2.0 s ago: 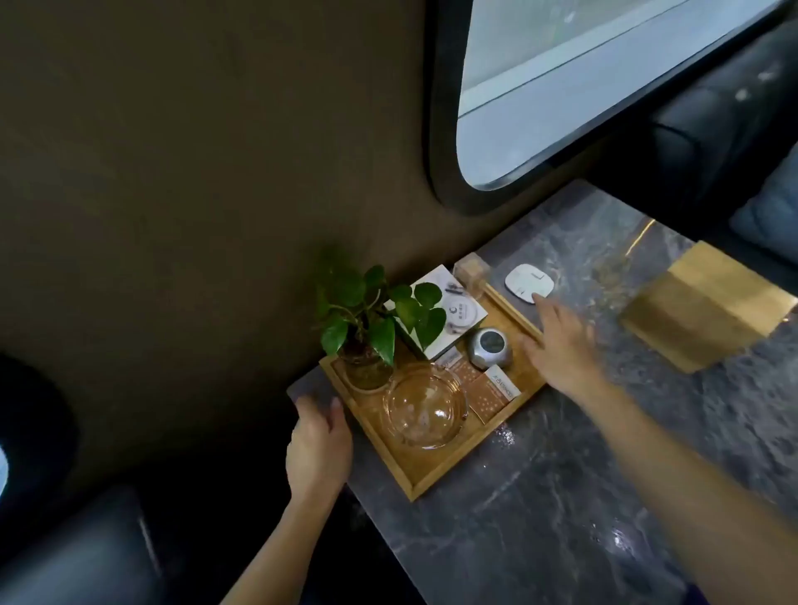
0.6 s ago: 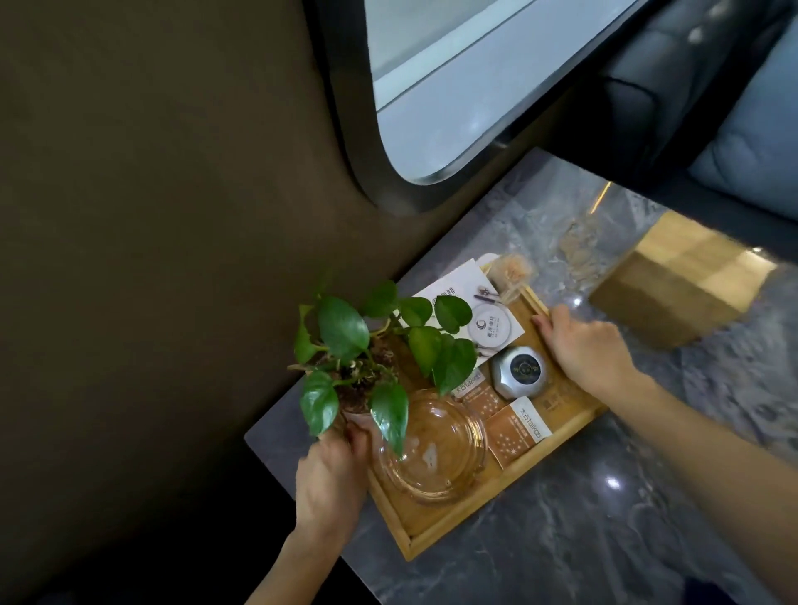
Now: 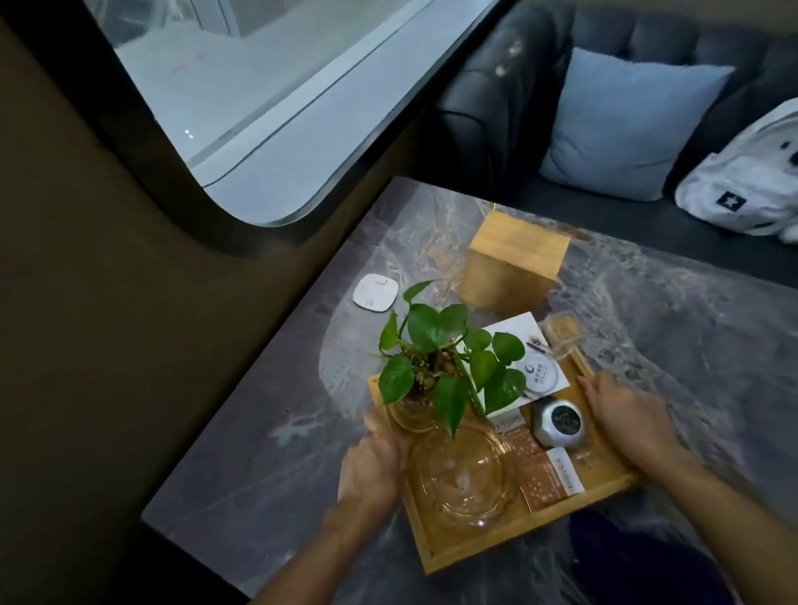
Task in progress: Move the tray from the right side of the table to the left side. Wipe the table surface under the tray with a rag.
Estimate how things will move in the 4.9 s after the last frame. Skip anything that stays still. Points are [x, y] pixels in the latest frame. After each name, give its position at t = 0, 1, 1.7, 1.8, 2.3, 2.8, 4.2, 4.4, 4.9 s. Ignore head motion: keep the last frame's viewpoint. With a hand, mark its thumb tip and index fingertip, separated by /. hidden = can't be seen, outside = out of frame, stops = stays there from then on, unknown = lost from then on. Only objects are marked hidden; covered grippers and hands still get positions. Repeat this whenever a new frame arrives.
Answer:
wooden tray with plant and small items: [496, 437] [532, 420] stops
purple rag: [646, 564] [646, 564] [618, 569] [612, 564] [521, 547] [377, 391] [315, 404] [274, 471] [268, 579]
left hand: [392, 432]/[366, 407] [437, 394]/[423, 392] [468, 534]/[426, 453] [464, 526]/[425, 451] [415, 525]/[397, 471] [259, 481]/[211, 452] [215, 466]/[205, 433] [223, 469]/[207, 432] [216, 467]/[208, 431]
right hand: [580, 379]/[596, 390] [621, 399]/[638, 388] outside/[618, 518] outside/[623, 538] [518, 595]/[527, 541] [340, 398]/[367, 373] [301, 414]/[286, 379] [265, 488]/[239, 456] outside/[221, 588]

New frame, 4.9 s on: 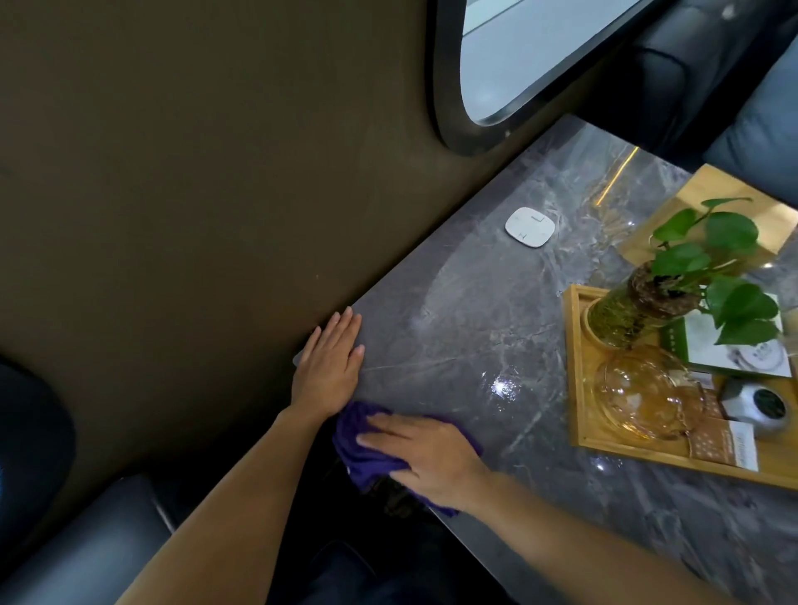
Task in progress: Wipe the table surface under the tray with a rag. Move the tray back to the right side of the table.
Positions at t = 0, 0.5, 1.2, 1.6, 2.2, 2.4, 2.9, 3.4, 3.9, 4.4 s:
wooden tray with plant and small items: [688, 387] [688, 387] [688, 387] [688, 387] [688, 387] [688, 387] [688, 387] [688, 387] [676, 400] [677, 399]
purple rag: [384, 449] [494, 355] [442, 395] [384, 470] [454, 482] [559, 488] [691, 561] [691, 540] stops
left hand: [357, 341]/[353, 309] [363, 344]/[354, 311] [364, 344]/[356, 311] [364, 344]/[356, 312] [397, 347]/[369, 310] [466, 376]/[452, 333] [556, 416]/[536, 362] [567, 362]/[547, 361] [587, 361]/[570, 351] [584, 352]/[571, 351]
right hand: [391, 474]/[361, 438] [479, 345]/[463, 314] [426, 428]/[436, 379] [390, 491]/[368, 457] [476, 510]/[463, 465] [593, 524]/[576, 477] [683, 575]/[699, 519] outside outside [784, 380]/outside

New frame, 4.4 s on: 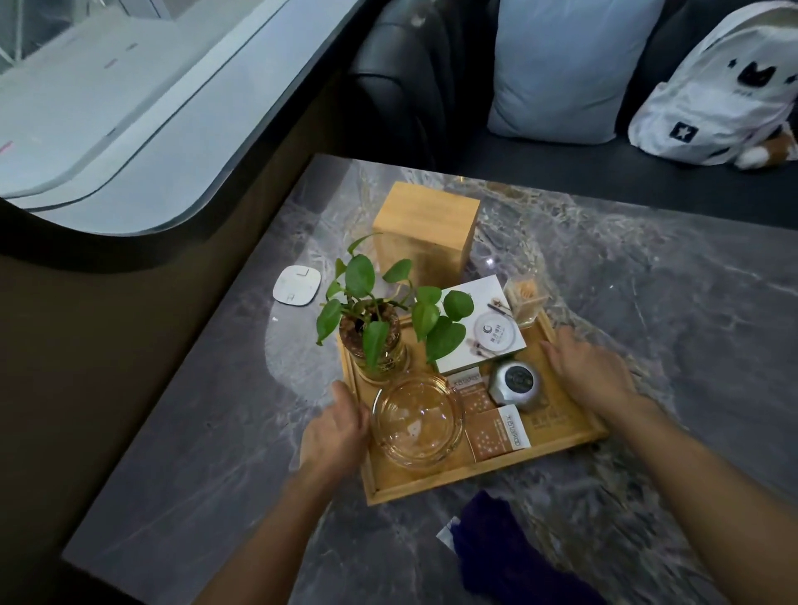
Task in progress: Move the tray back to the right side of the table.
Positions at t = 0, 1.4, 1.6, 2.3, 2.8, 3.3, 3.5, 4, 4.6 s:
wooden tray with plant and small items: [461, 402] [289, 494] [287, 497] [281, 494] [271, 489] [207, 471] [208, 470] [208, 469] [198, 457]
left hand: [363, 398]/[351, 403] [204, 600]/outside [204, 604]/outside outside outside outside/[118, 603] [211, 604]/outside [195, 604]/[136, 595] [280, 435]/[261, 391]
right hand: [542, 340]/[560, 349] [308, 361]/[328, 352] [301, 364]/[321, 358] [371, 446]/[345, 363] [371, 419]/[331, 365] [316, 411]/[298, 370] [317, 408]/[294, 365] [317, 408]/[296, 378] [345, 333]/[340, 291]

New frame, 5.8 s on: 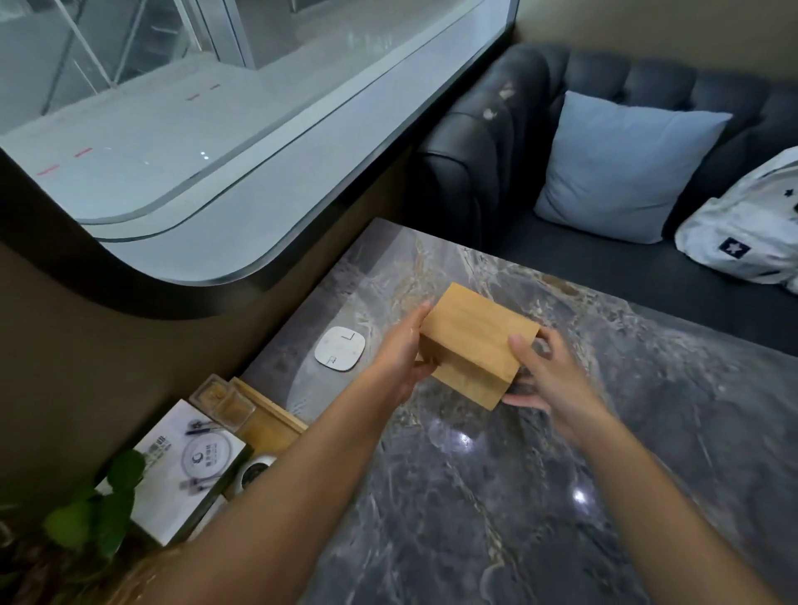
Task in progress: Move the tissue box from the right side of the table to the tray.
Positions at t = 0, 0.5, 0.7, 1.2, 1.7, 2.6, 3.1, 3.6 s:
wooden tissue box: [478, 343] [442, 402] [439, 405] [437, 402] [388, 396] [364, 386] [321, 365] [294, 351]
left hand: [432, 303]/[438, 314] [397, 368]/[416, 381] [406, 397]/[398, 416] [417, 377]/[416, 376] [405, 413]/[367, 407] [331, 394]/[304, 372] [300, 373]/[246, 358] [311, 377]/[267, 345]
right hand: [510, 335]/[518, 326] [458, 463]/[478, 412] [461, 470]/[478, 421] [446, 404]/[455, 380] [400, 385]/[392, 361] [389, 377]/[400, 362] [353, 349]/[368, 336] [329, 352]/[330, 341]

